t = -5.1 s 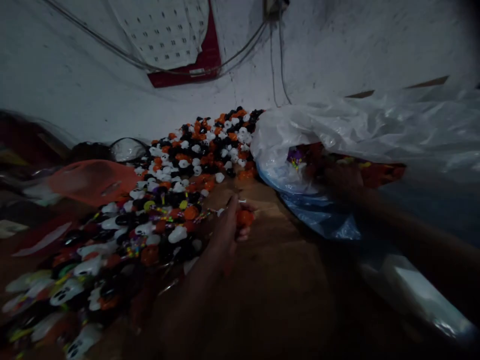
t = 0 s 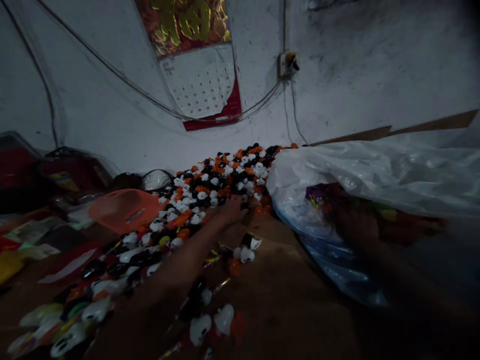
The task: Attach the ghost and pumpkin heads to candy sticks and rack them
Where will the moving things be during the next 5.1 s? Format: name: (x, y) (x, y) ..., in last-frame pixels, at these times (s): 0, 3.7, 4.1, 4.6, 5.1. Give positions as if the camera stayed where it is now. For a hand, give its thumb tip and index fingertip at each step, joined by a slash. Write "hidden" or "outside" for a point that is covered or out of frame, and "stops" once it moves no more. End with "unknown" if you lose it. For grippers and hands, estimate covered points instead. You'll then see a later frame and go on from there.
white ghost head: hidden hidden (267, 268) (272, 281) (275, 282)
candy stick with purple top: hidden hidden (309, 232) (292, 276) (295, 284)
right hand: (338, 213)/(337, 212) (346, 223)/(352, 222) (317, 246)/(310, 232) (300, 292)/(294, 283) (305, 300)/(299, 290)

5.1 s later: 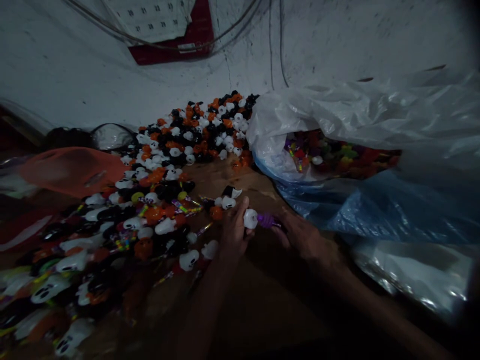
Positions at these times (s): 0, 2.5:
candy stick with purple top: (267, 221) (135, 199)
left hand: (250, 199)/(250, 212) (245, 154)/(242, 159)
right hand: (274, 227)/(270, 221) (305, 161)/(305, 163)

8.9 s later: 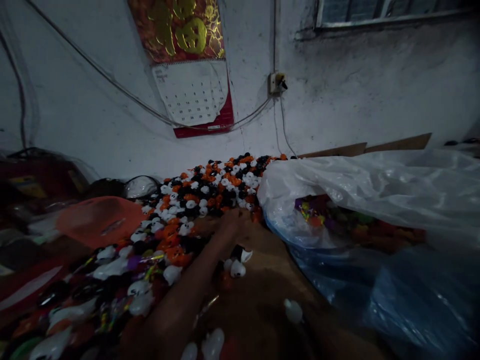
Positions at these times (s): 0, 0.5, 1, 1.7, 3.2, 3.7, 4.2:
candy stick with white top: hidden hidden (286, 287) (304, 282) hidden hidden hidden
orange pumpkin head: hidden hidden (246, 267) hidden hidden hidden (262, 283)

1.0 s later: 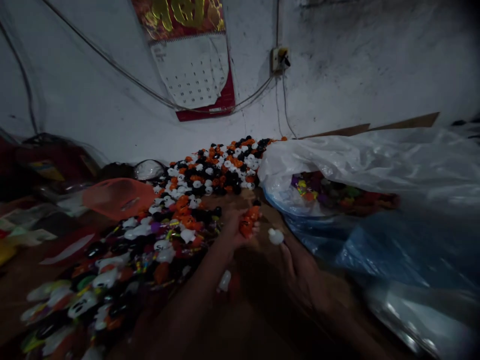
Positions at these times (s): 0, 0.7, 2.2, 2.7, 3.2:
candy stick with white top: (277, 237) (291, 233) hidden hidden hidden
orange pumpkin head: (246, 228) hidden hidden hidden (259, 238)
right hand: (285, 248)/(275, 233) (300, 245)/(296, 247) (296, 251)/(287, 279) (320, 196)/(325, 193) unknown

